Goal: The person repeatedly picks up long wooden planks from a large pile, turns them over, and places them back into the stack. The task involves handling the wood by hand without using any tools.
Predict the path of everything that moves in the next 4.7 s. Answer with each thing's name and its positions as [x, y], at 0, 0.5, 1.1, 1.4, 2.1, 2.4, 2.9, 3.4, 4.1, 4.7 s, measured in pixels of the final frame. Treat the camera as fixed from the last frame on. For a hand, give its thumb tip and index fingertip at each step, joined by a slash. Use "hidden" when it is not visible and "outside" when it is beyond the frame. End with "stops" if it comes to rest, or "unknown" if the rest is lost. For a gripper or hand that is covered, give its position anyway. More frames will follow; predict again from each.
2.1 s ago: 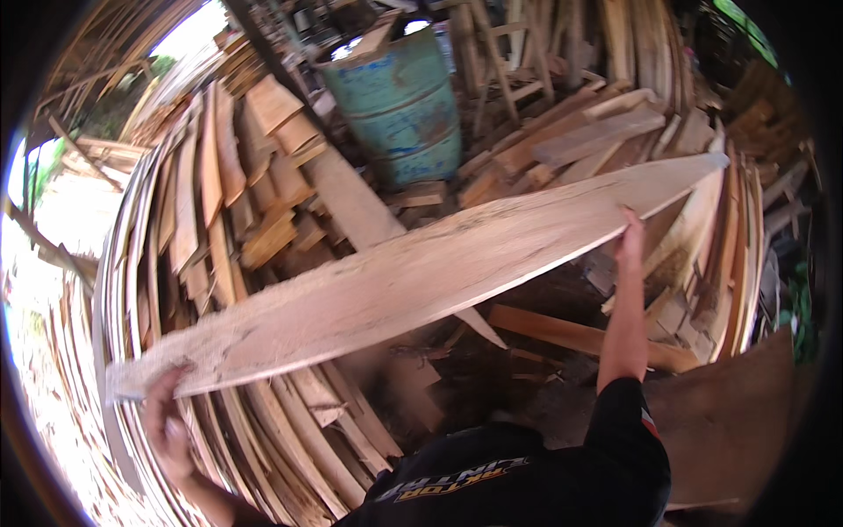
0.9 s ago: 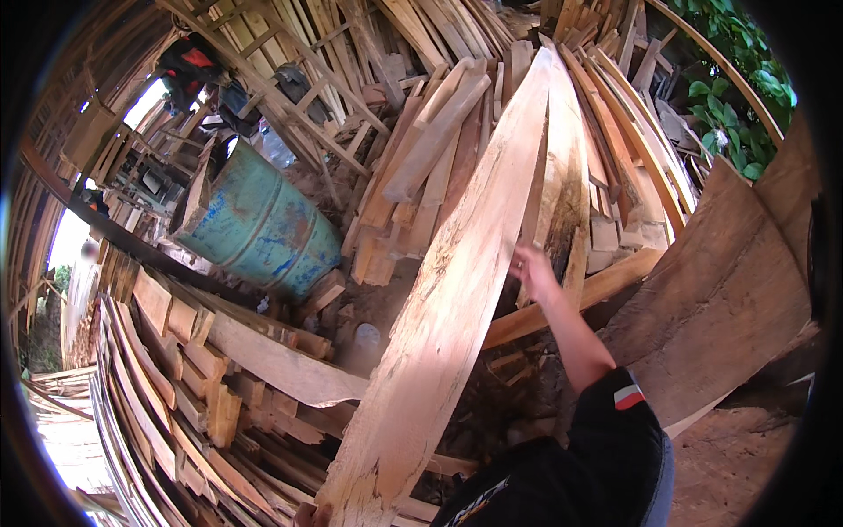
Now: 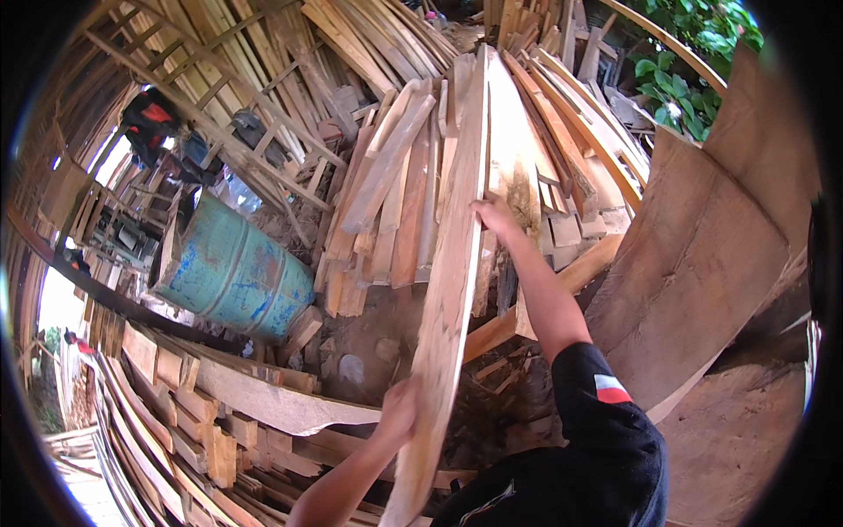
wide pale plank with cracked grain: [454, 263] [459, 254] [458, 236] [516, 196] hidden hidden hidden hidden hidden hidden
narrow two-tone plank with jagged end: hidden hidden hidden hidden hidden outside outside outside outside [157, 521]
left hand: [414, 380]/[423, 382] [421, 324]/[418, 328] [429, 277]/[431, 280] [453, 291]/[444, 285] [399, 469]/[402, 456] [366, 520]/[367, 507] outside unknown
right hand: [472, 205]/[477, 195] [472, 385]/[477, 359] [470, 312]/[475, 285] [534, 244]/[533, 234] [549, 246]/[547, 235] [510, 254]/[505, 245] [390, 369]/[380, 361] [384, 359]/[380, 341] [390, 365]/[381, 352] [387, 377]/[377, 362]

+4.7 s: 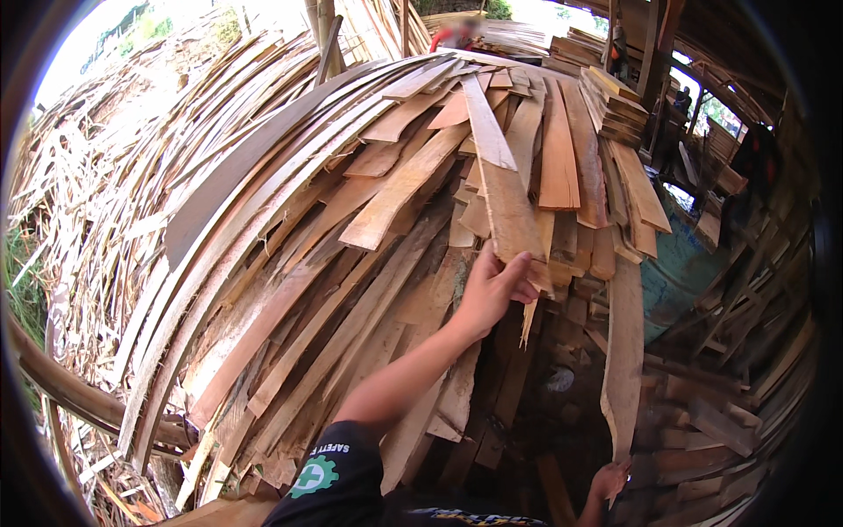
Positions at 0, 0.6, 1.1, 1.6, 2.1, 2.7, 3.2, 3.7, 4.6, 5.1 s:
narrow two-tone plank with jagged end: [497, 161] [488, 163] [420, 179] [406, 186] [379, 183] stops
smooth reddish-orange plank: [557, 152] [557, 152] [557, 152] [557, 152] [557, 152] [557, 152] [561, 151] [552, 138] [548, 135] [544, 161]
left hand: [527, 254]/[523, 248] [509, 253]/[509, 247] [383, 269]/[387, 260] [364, 281]/[368, 265] [312, 275]/[321, 271] [495, 293]/[497, 287] [559, 222]/[563, 207] [550, 184]/[543, 183] [544, 178]/[534, 179] [544, 203]/[535, 204]
right hand: [618, 466]/[631, 459] [621, 465]/[632, 459] [633, 459]/[643, 456] [627, 462]/[638, 458] [618, 468]/[625, 467] [606, 474]/[622, 466] [599, 476]/[619, 466] [597, 479]/[617, 468] [648, 375]/[656, 359] [584, 219]/[577, 227]

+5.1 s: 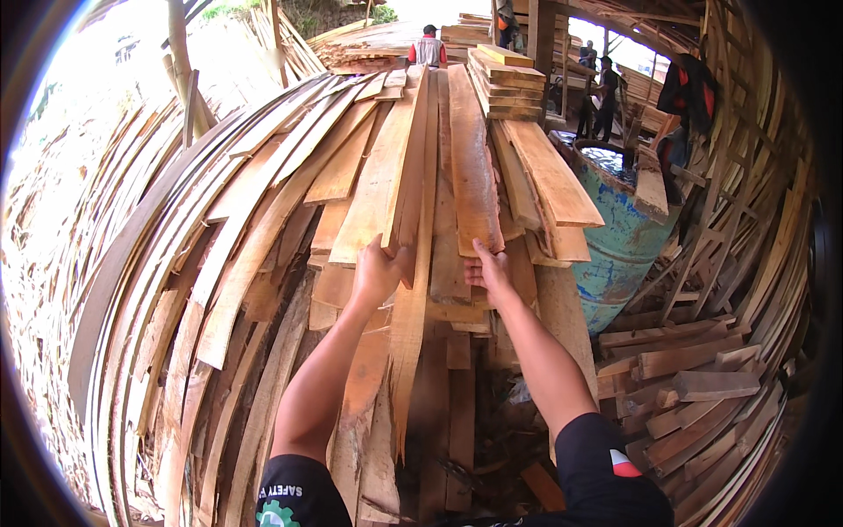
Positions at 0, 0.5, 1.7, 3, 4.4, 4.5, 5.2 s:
smooth reddish-orange plank: [412, 178] [411, 173] [357, 341] [470, 442] [567, 421] [572, 419] [679, 437]
dark reddish slab with bark edge: [473, 165] [451, 158] [457, 170] stops
left hand: [404, 249]/[395, 252] [397, 256]/[389, 252] [352, 514]/[341, 491] outside/[456, 526] [539, 518]/[547, 510] [543, 522]/[550, 514] outside
right hand: [476, 242]/[472, 253] [453, 244]/[452, 244] [426, 443]/[401, 432] outside/[517, 515] outside outside outside

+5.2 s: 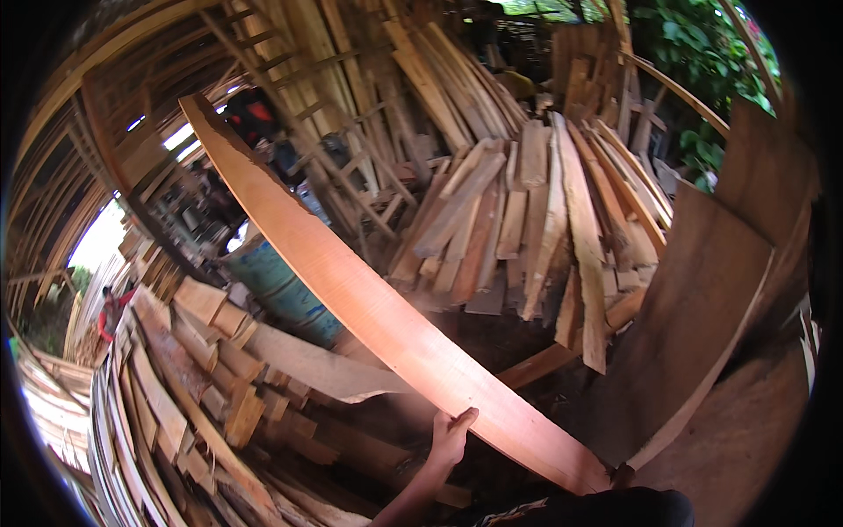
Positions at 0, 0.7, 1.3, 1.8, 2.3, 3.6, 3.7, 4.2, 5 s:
smooth reddish-orange plank: [362, 300] [545, 246] [596, 272] [606, 252] [569, 214] [554, 211] stops
left hand: [478, 410]/[477, 401] [577, 343]/[572, 335] [591, 307]/[592, 300] [594, 261]/[588, 252] [526, 391]/[527, 380] [460, 492]/[458, 486] [455, 499]/[451, 495] unknown
right hand: [603, 470]/[607, 472] [605, 517]/[605, 521] [610, 516]/[606, 520] [623, 455]/[611, 454] [595, 308]/[595, 312] [501, 382]/[496, 372] [483, 369]/[475, 356] [454, 378]/[444, 361] outside

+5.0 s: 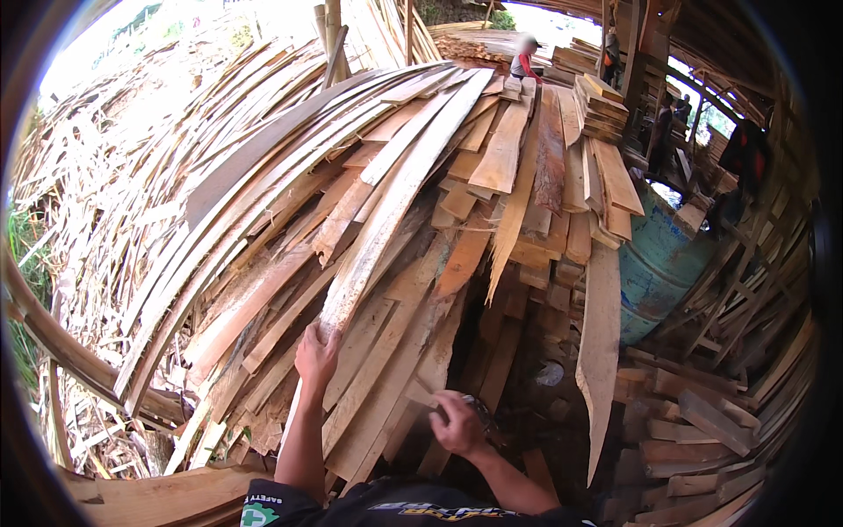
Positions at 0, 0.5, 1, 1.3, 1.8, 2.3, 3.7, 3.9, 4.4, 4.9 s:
long whitish plank with bark edge: [378, 231] [452, 263] [535, 299] [612, 294] [676, 325] [645, 344] [562, 304] [560, 287] [607, 238] [655, 252]
left hand: [338, 333]/[319, 327] [360, 318]/[360, 314] [502, 332]/[494, 316] [626, 317]/[609, 295] [699, 380]/[690, 366] [639, 333]/[639, 331] [539, 317]/[543, 312] [536, 320]/[542, 312] [582, 304]/[584, 300] [622, 353]/[626, 343]
right hand: [438, 415]/[438, 398] [363, 439]/[354, 399] [473, 422]/[508, 382] [618, 395]/[646, 375] [707, 455]/[714, 440] outside outside outside outside outside

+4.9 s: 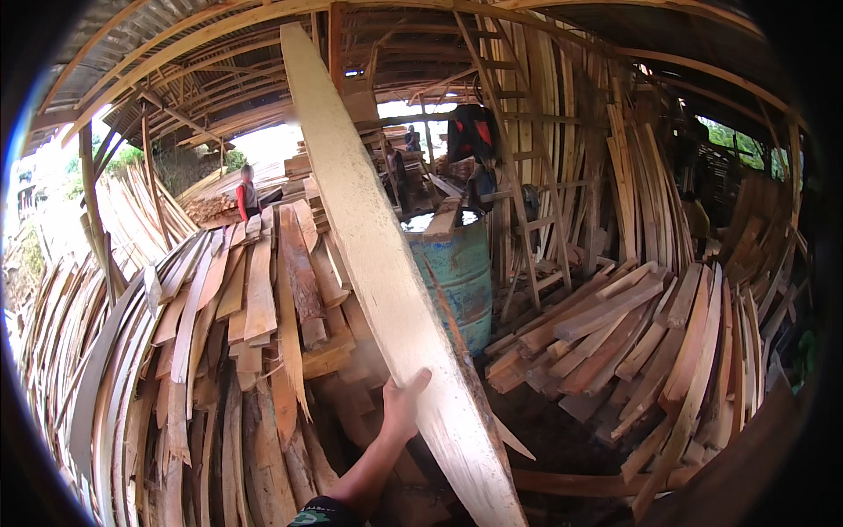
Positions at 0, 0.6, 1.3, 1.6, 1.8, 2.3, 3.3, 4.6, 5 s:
long whitish plank with bark edge: [389, 290] [394, 281] [402, 311] [410, 293] [437, 286] [546, 325] [674, 387] [691, 427] [691, 426]
left hand: [425, 373]/[425, 364] [441, 400]/[436, 386] [457, 430]/[451, 416] [481, 454]/[477, 443] [499, 443]/[498, 437] [563, 421]/[559, 411] [678, 387]/[676, 385] outside/[470, 523] outside
right hand: [576, 523]/[587, 518] [573, 520]/[584, 516] [548, 522]/[558, 519] [549, 526]/[558, 523] outside/[557, 526] outside outside [670, 481]/[660, 496] [666, 474]/[664, 489]

